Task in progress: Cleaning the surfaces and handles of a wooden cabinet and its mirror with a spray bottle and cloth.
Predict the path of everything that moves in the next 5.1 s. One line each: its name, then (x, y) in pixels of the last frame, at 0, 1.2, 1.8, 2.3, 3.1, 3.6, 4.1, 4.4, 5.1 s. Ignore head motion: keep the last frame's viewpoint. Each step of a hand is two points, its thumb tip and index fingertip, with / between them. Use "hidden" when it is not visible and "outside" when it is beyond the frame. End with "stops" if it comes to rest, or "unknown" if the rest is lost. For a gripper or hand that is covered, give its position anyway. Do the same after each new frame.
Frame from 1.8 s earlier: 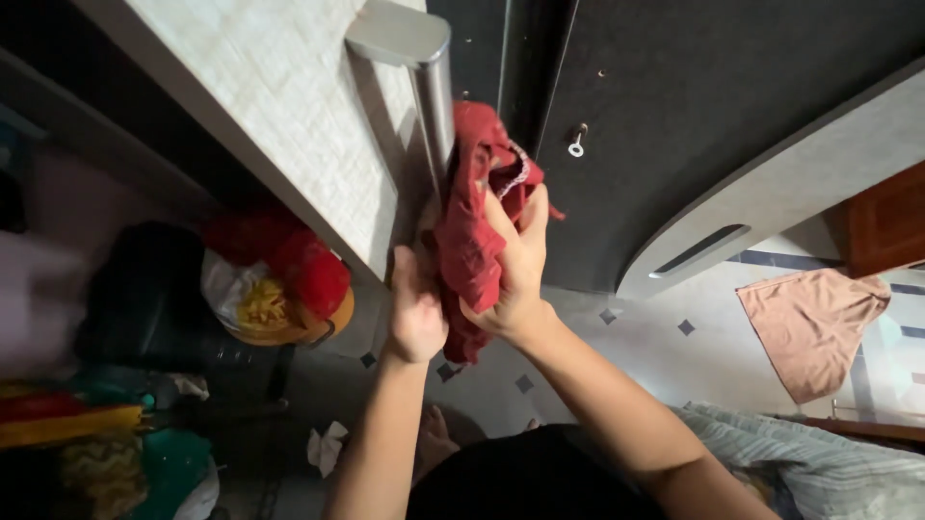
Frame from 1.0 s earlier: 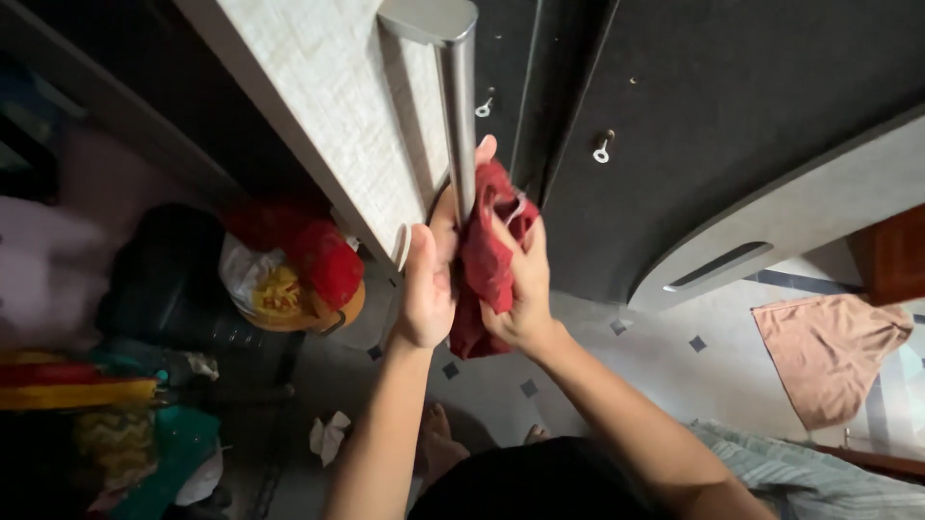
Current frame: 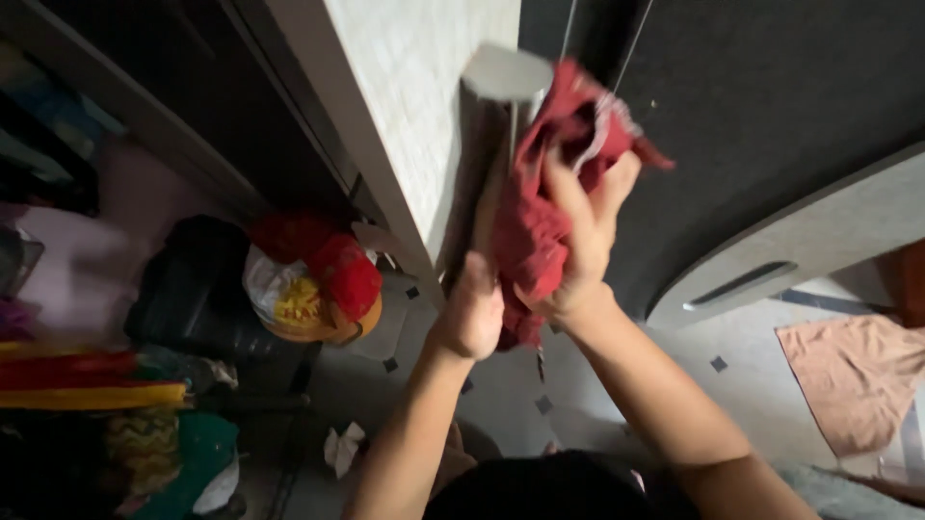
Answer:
red cleaning cloth: (546, 195) (644, 228) (508, 272) (511, 302) (572, 322) (587, 321) (577, 326) (592, 293) (571, 290)
mirrored cabinet door with metal handle: (470, 130) (452, 150) (448, 130) (511, 154) (627, 171) (653, 177) (647, 166) (628, 156) (569, 137)
left hand: (473, 253)/(541, 206) (480, 305)/(527, 199) (457, 297)/(487, 213) (436, 330)/(456, 294) (466, 296)/(520, 276) (510, 314)/(539, 291) (536, 309)/(564, 309) (545, 295)/(572, 290) (535, 306)/(544, 288)
right hand: (506, 208)/(546, 156) (641, 240)/(592, 237) (483, 290)/(520, 256) (485, 343)/(497, 333) (518, 343)/(523, 338) (531, 353)/(532, 339) (562, 346)/(568, 325) (579, 311)/(595, 277) (568, 292)/(566, 272)

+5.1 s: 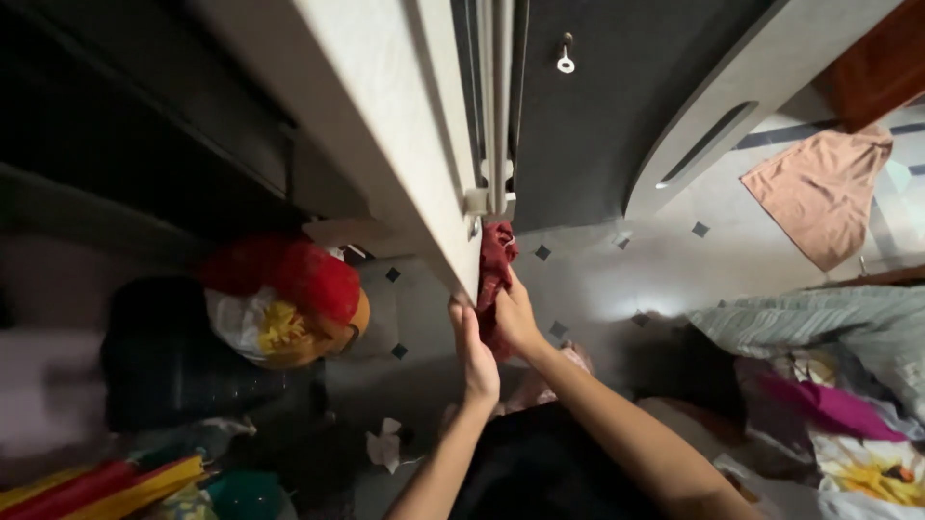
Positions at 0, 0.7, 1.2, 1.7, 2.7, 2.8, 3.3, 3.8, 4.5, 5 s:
red cleaning cloth: (496, 274) (440, 276) (430, 268) (443, 199) (473, 124) (487, 171) (509, 251) (528, 253) (552, 308) (519, 331)
mirrored cabinet door with metal handle: (426, 130) (289, 284) (287, 311) (302, 290) (324, 303) (336, 293) (356, 275) (395, 261) (445, 231) (454, 182)
left hand: (464, 312)/(468, 287) (430, 352)/(429, 317) (439, 363)/(433, 333) (457, 351)/(438, 328) (465, 291)/(458, 256) (474, 297)/(467, 264) (489, 326)/(487, 302) (527, 311)/(519, 286) (574, 357)/(555, 306) (482, 370)/(499, 354)
right hand: (493, 279)/(485, 258) (471, 295)/(433, 250) (425, 322)/(396, 296) (441, 217)/(429, 166) (469, 124)/(478, 88) (489, 152)/(478, 141) (507, 242)/(503, 230) (526, 265)/(525, 243) (536, 329)/(536, 303) (518, 346)/(509, 327)

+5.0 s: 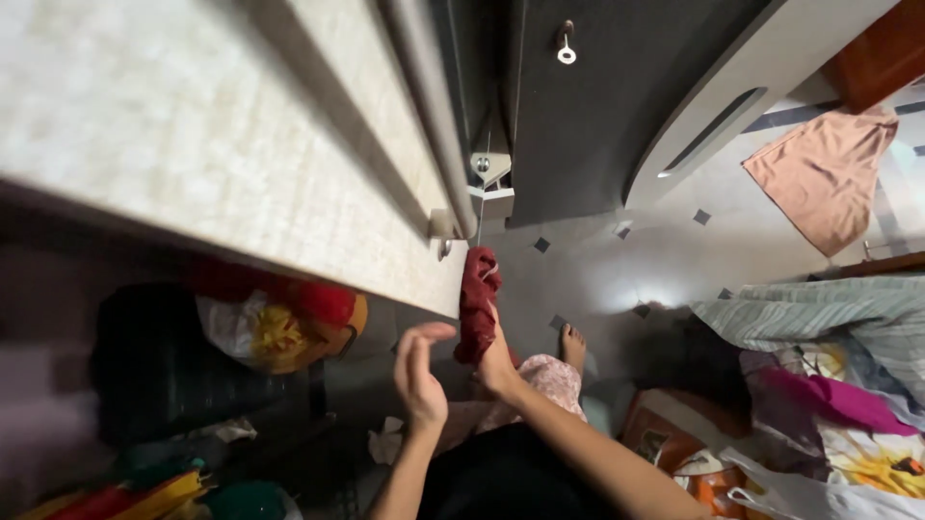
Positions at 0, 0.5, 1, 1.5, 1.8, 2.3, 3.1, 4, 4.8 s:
red cleaning cloth: (478, 300) (482, 288) (473, 283) (462, 272) (458, 268) (421, 292) (388, 332) (136, 499) (216, 453)
mirrored cabinet door with metal handle: (376, 144) (400, 128) (384, 130) (335, 139) (338, 169) (320, 174) (255, 208) (180, 190) (174, 219)
left hand: (430, 341)/(451, 323) (431, 330)/(443, 278) (448, 312)/(434, 283) (391, 358)/(324, 343) (430, 400)/(379, 251) (353, 466)/(353, 245) outside/(316, 302) (216, 434)/(220, 360) (152, 452)/(199, 355)
right hand: (478, 315)/(469, 298) (459, 337)/(456, 323) (460, 315)/(455, 269) (487, 287)/(464, 262) (440, 334)/(445, 226) (377, 332)/(409, 223) (358, 368)/(361, 290) (125, 497)/(16, 475) (201, 489)/(179, 484)

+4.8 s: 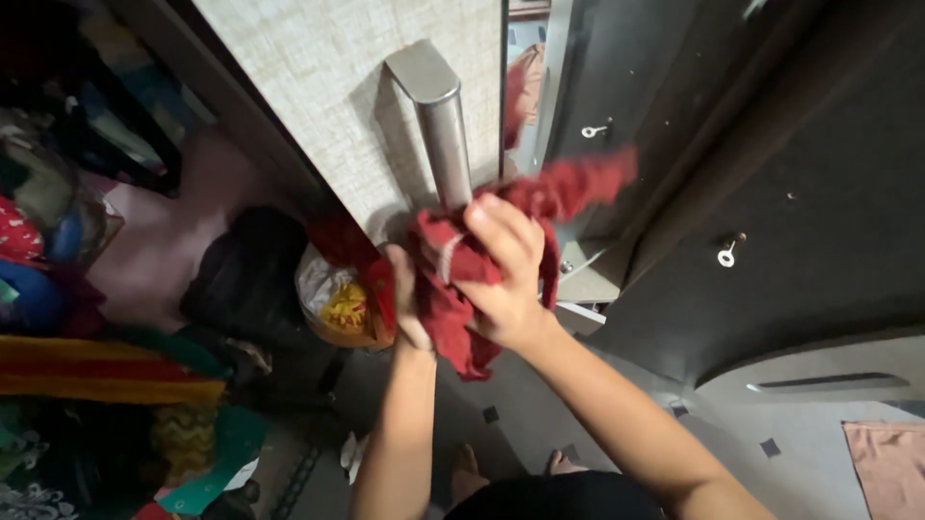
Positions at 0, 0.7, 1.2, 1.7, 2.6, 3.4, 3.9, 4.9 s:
red cleaning cloth: (470, 267) (496, 268) (500, 279) (496, 295) (591, 260) (623, 294) (713, 270) (716, 257)
mirrored cabinet door with metal handle: (484, 137) (485, 133) (493, 134) (474, 138) (499, 176) (557, 165) (603, 177) (523, 208)
left hand: (389, 248)/(452, 218) (383, 253)/(487, 195) (402, 258)/(492, 199) (428, 275)/(493, 210) (528, 351)/(491, 301) (593, 368)/(572, 316) (659, 337)/(662, 286) (650, 323)/(659, 280)
right hand: (438, 280)/(453, 264) (481, 258)/(493, 229) (505, 254)/(520, 225) (482, 290)/(499, 263) (589, 270)/(599, 238) (638, 290)/(654, 269) (689, 279)/(727, 246) (696, 261)/(728, 226)

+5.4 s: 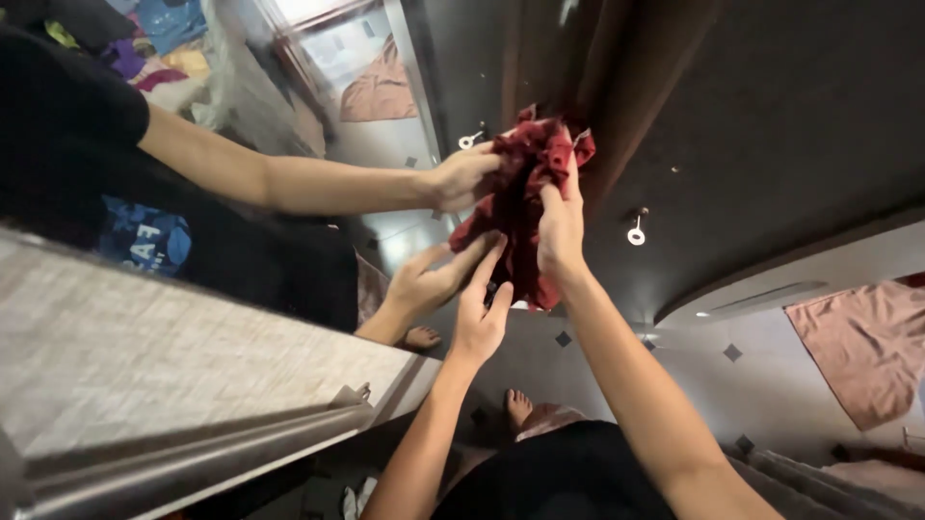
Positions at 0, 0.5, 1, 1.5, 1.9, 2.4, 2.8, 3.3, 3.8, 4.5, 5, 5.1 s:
red cleaning cloth: (546, 195) (543, 200) (532, 197) (528, 222) (515, 239) (507, 236) (505, 247) (500, 267) (526, 229) (566, 189) (574, 175) (568, 177)
mirrored cabinet door with metal handle: (303, 253) (311, 247) (325, 235) (325, 235) (329, 216) (345, 205) (358, 191) (371, 182) (356, 190) (324, 224) stops
left hand: (508, 287)/(502, 244) (508, 291)/(504, 251) (500, 303)/(493, 270) (493, 304)/(489, 270) (483, 321)/(481, 289) (480, 327)/(479, 305) (476, 329)/(477, 305) (472, 333)/(470, 311) (474, 328)/(475, 301) (483, 323)/(484, 295) stops
right hand: (541, 181)/(557, 137) (529, 206)/(547, 162) (517, 223)/(537, 160) (521, 241)/(536, 185) (503, 268)/(520, 208) (500, 267)/(514, 198) (501, 287)/(513, 212) (481, 285)/(489, 249) (521, 246)/(535, 202) (529, 201)/(556, 170) (565, 169)/(578, 141) (538, 203)/(566, 155)

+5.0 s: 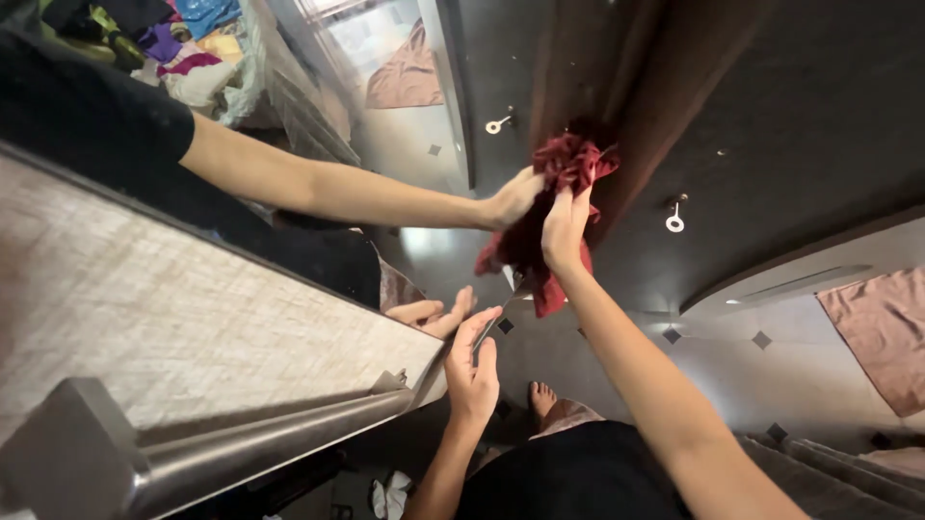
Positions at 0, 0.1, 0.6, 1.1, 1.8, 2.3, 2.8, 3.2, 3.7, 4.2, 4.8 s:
red cleaning cloth: (574, 188) (569, 190) (539, 231) (538, 256) (532, 264) (511, 300) (510, 306) (530, 256) (564, 220) (546, 246) (542, 247)
mirrored cabinet door with metal handle: (325, 253) (326, 253) (313, 254) (314, 250) (307, 264) (293, 278) (288, 298) (298, 295) (321, 281) (327, 274) (333, 262)
left hand: (488, 341)/(493, 312) (490, 338)/(494, 311) (490, 336)/(494, 317) (486, 335)/(494, 316) (489, 341)/(498, 323) (485, 349)/(493, 332) (486, 347)/(491, 330) (492, 344)/(495, 322) (518, 308)/(511, 265) (508, 308)/(509, 278) (509, 299)/(504, 262)
right hand: (565, 182)/(576, 154) (540, 218)/(565, 170) (504, 262)/(529, 197) (510, 268)/(526, 229) (516, 293)/(528, 243) (522, 286)/(527, 283) (507, 297)/(498, 299) (526, 279)/(528, 246) (520, 249)/(547, 203) (522, 277)/(539, 234) (539, 269)/(533, 222)

